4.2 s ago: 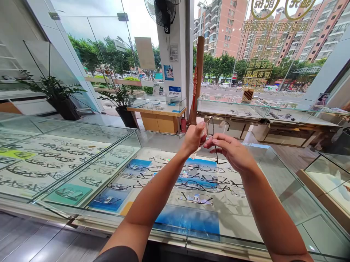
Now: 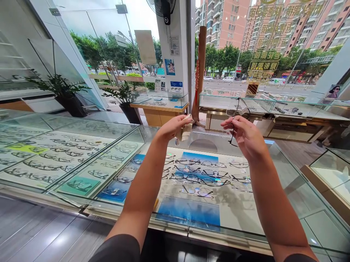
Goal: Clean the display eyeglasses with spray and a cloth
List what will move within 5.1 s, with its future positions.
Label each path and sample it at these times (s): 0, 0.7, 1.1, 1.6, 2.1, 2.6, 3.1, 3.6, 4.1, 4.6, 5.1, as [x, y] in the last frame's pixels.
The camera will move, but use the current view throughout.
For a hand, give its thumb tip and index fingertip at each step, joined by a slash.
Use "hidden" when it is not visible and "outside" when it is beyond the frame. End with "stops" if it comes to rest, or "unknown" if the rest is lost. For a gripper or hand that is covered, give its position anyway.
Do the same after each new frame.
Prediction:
thin dark-framed eyeglasses: [234, 122] [236, 121] [223, 125] [219, 128] [215, 129] [217, 128] [215, 129] [227, 123] [224, 129] [227, 126] [230, 123]
beige cleaning cloth: [185, 127] [212, 128] [211, 124] [207, 126] [209, 125] [210, 125] [210, 126] [206, 126] [215, 138] [216, 135] [219, 133]
left hand: [194, 119]/[191, 124] [208, 114]/[210, 122] [209, 114]/[214, 121] [217, 123]/[213, 120] [211, 115]/[210, 124] [215, 118]/[212, 124] [216, 119]/[212, 125] [204, 110]/[210, 120] [221, 124]/[222, 138] [226, 132]/[223, 139] [231, 133]/[226, 136]
right hand: [232, 120]/[229, 124] [238, 119]/[232, 124] [224, 128]/[219, 134] [219, 131]/[215, 138] [212, 134]/[209, 138] [213, 133]/[210, 137] [212, 133]/[209, 136] [226, 124]/[221, 126] [224, 121]/[218, 122] [227, 120]/[220, 120] [229, 118]/[223, 119]

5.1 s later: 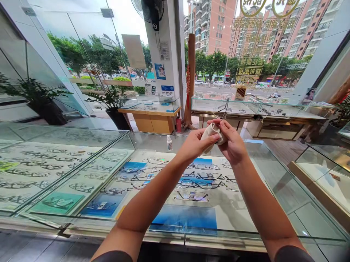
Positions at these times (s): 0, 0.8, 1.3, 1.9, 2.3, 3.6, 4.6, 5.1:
thin dark-framed eyeglasses: [220, 126] [215, 126] [215, 127] [214, 130] [232, 121] [212, 118] [215, 118] [213, 115]
beige cleaning cloth: [211, 136] [210, 142] [212, 141] [211, 143] [196, 130] [182, 127] stops
left hand: [222, 136]/[218, 139] [216, 128]/[213, 141] [213, 128]/[216, 134] [211, 125]/[214, 134] [198, 118]/[202, 123] [206, 126]/[191, 109] [205, 127]/[195, 114] [204, 124]/[193, 109]
right hand: [219, 121]/[214, 123] [216, 124]/[210, 124] [215, 125]/[211, 127] [213, 125]/[213, 128] [237, 116]/[236, 119] [223, 134]/[232, 113] [228, 128]/[235, 115] [226, 124]/[235, 112]

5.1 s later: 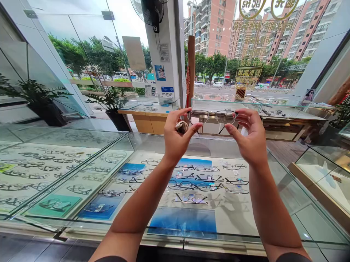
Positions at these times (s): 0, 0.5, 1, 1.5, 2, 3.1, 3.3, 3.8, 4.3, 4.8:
left hand: [203, 125]/[192, 110] [200, 123]/[190, 112] [203, 126]/[187, 115] [201, 124]/[187, 114] [197, 121]/[188, 109] [199, 123]/[186, 110] [199, 123]/[185, 108] [199, 124]/[187, 107] [200, 125]/[190, 107] [201, 125]/[183, 110]
right hand: [226, 125]/[235, 113] [225, 126]/[235, 113] [226, 124]/[233, 110] [225, 124]/[233, 111] [226, 124]/[230, 112] [220, 127]/[226, 112] [221, 126]/[229, 111] [221, 125]/[230, 112] [220, 127]/[227, 113] [218, 127]/[226, 112]

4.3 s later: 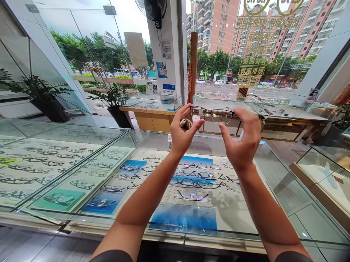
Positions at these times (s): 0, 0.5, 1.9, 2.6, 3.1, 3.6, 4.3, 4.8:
thin dark-framed eyeglasses: [212, 115] [208, 116] [211, 115] [217, 119] [217, 119] [217, 126] [220, 128] [233, 137]
beige cleaning cloth: [185, 124] [185, 127] [184, 127] [189, 131] [189, 129] [198, 130] stops
left hand: [203, 123]/[193, 105] [204, 123]/[187, 107] [203, 123]/[186, 103] [209, 127]/[191, 110] [209, 125]/[194, 108] [218, 135]/[210, 115] [218, 136]/[208, 112] [216, 129]/[206, 119]
right hand: [223, 125]/[232, 111] [222, 125]/[230, 110] [238, 119]/[235, 114] [242, 117]/[238, 115] [243, 117]/[241, 115] [223, 127]/[223, 130] [223, 128]/[221, 131] [238, 132]/[236, 134]

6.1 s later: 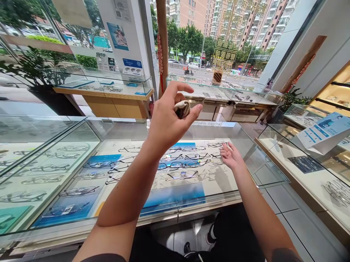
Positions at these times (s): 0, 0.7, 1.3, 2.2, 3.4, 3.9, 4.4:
beige cleaning cloth: [183, 108] [182, 110] [180, 109] [184, 114] [185, 118] [182, 113] [175, 109]
thin metal-framed eyeglasses: [217, 145] [217, 145] [217, 146] [209, 123] [201, 120] [201, 112] [204, 115]
left hand: [202, 110]/[195, 95] [199, 110]/[194, 96] [198, 108]/[194, 102] [202, 114]/[197, 117] [204, 120]/[198, 123] [203, 114]/[195, 116] [194, 109]/[190, 110]
right hand: [227, 144]/[225, 143] [223, 144]/[224, 147] [219, 140]/[218, 141] [214, 124]/[214, 126] [208, 122]/[201, 123] [202, 113]/[203, 118] [207, 115]/[210, 119]

